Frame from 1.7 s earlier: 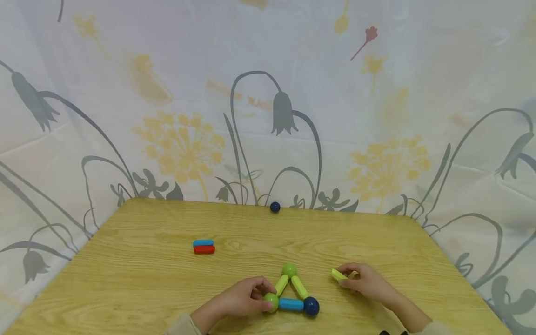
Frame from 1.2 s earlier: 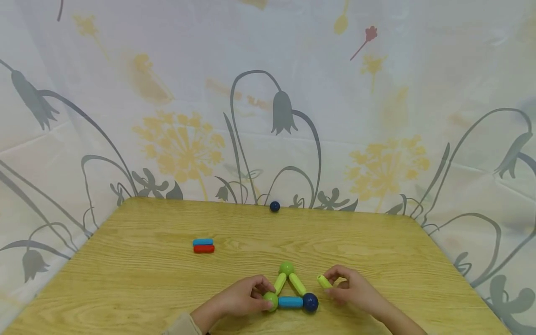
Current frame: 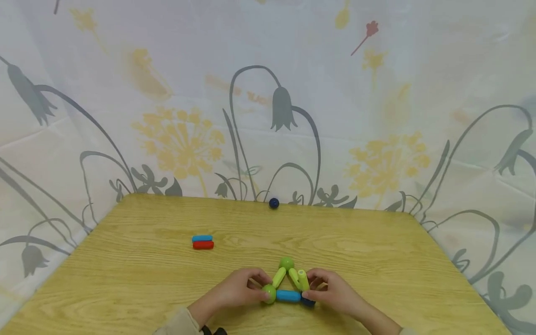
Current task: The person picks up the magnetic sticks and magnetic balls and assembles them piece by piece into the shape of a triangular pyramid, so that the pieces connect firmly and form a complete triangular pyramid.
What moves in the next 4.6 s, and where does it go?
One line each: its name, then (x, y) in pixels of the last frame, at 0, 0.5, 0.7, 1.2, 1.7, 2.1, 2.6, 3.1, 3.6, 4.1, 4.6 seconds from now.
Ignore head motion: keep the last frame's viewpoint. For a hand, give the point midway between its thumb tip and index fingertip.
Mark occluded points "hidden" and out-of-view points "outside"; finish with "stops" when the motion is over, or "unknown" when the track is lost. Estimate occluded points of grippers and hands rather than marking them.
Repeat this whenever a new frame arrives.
red magnetic stick: (203, 245) (204, 244) (204, 244) (202, 251) (206, 259) (224, 261) (260, 272) (271, 281) stops
left hand: (273, 288) (231, 251) (220, 243) (214, 250) (213, 259) (230, 261) (265, 273) (276, 280) (258, 268) (230, 247) (214, 237)

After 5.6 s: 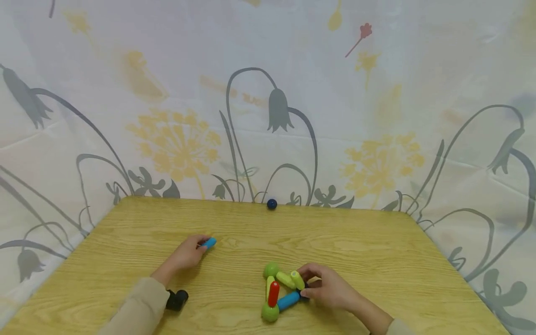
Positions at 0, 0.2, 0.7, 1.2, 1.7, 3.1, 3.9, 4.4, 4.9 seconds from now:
lime green magnetic stick: (297, 280) (299, 286) (298, 278) (294, 272) (286, 268) stops
red magnetic stick: (273, 294) (285, 298) (289, 299) (291, 300) (301, 300) stops
light blue magnetic stick: (208, 245) (220, 248) (255, 264) (265, 274) (270, 287) stops
dark blue magnetic ball: (271, 204) (271, 204) (271, 204) (271, 204) (271, 204) (271, 204) (285, 224) (293, 250) (296, 256)
left hand: (213, 242) (224, 246) (259, 263) (269, 271) (275, 284) (272, 296) stops
right hand: (298, 283) (302, 281) (297, 276) (294, 274) (287, 272) (275, 217) (281, 227) (289, 250) (293, 256)

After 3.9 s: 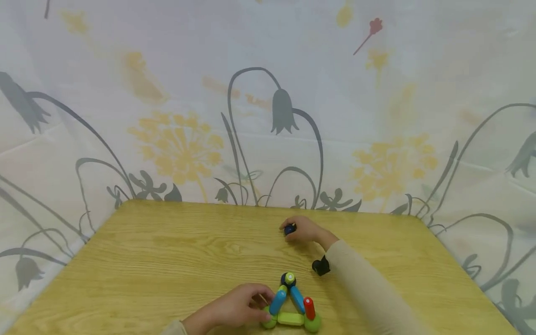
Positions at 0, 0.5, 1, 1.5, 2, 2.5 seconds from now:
dark blue magnetic ball: (290, 229) (298, 258) (301, 265) (288, 279) stops
left hand: (277, 308) (277, 308) (277, 309) (281, 303) (284, 298) (284, 297)
right hand: (285, 232) (294, 257) (298, 264) (287, 278) (300, 286) (303, 300)

